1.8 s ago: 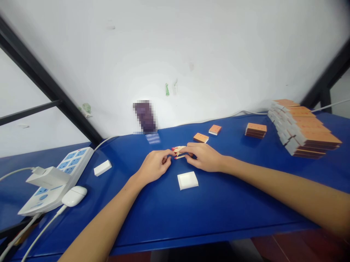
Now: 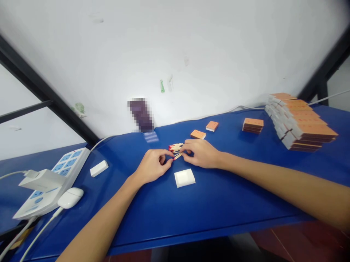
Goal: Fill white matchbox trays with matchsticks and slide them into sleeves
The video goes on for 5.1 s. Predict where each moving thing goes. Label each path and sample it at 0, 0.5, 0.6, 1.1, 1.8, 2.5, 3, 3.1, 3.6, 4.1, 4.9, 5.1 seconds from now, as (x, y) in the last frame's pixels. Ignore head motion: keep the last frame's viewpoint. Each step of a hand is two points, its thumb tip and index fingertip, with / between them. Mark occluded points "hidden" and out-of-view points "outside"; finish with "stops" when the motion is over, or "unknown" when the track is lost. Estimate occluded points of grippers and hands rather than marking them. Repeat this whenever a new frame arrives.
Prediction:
right hand: (184, 154)/(182, 155) (183, 156)/(182, 158) (182, 156)/(181, 158) (182, 156)/(180, 159) (182, 154)/(177, 154) (184, 154)/(176, 152) (184, 154)/(176, 153) (184, 154)/(177, 154) (184, 154)/(179, 157) (184, 159)/(177, 161) stops

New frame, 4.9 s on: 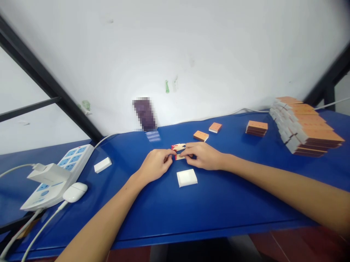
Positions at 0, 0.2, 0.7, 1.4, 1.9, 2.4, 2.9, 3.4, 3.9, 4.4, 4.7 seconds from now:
right hand: (188, 157)/(180, 160) (188, 157)/(180, 159) (186, 153)/(179, 150) (187, 152)/(180, 152) (186, 153)/(180, 152) (186, 153)/(180, 153) (186, 154)/(182, 155) (186, 153)/(178, 151) stops

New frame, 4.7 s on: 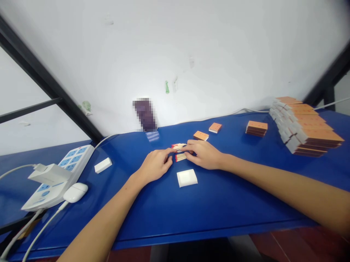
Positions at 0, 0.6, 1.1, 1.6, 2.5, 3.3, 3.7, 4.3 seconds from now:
white matchbox tray: (187, 178) (187, 178) (187, 178) (187, 178) (187, 178) (187, 178) (189, 170) (188, 168)
bunch of red-tipped matchsticks: (181, 156) (180, 157) (181, 157) (181, 158) (181, 156) (186, 180) (188, 172) (187, 170)
left hand: (170, 157)/(177, 152) (176, 160)/(177, 158) (179, 159)/(180, 159) (179, 159)/(180, 160) (179, 161)/(176, 163) (177, 160)/(176, 160) (178, 156)/(176, 162) (183, 174)/(182, 168)
right hand: (186, 153)/(179, 152) (185, 159)/(182, 157) (184, 159)/(181, 159) (184, 157)/(185, 159) (185, 159)/(187, 160) (190, 174)/(191, 174) (195, 178)/(193, 166) (193, 176)/(189, 168)

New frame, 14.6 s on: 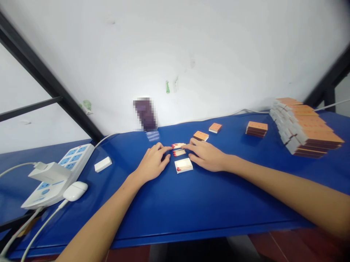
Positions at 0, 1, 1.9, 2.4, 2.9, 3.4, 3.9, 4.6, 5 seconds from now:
left hand: (170, 154)/(173, 148) (171, 155)/(176, 152) (180, 156)/(179, 152) (180, 154)/(180, 155) (177, 155)/(180, 154) (179, 158)/(180, 156) (179, 157)/(179, 156) (179, 156)/(176, 158) (177, 154)/(174, 156)

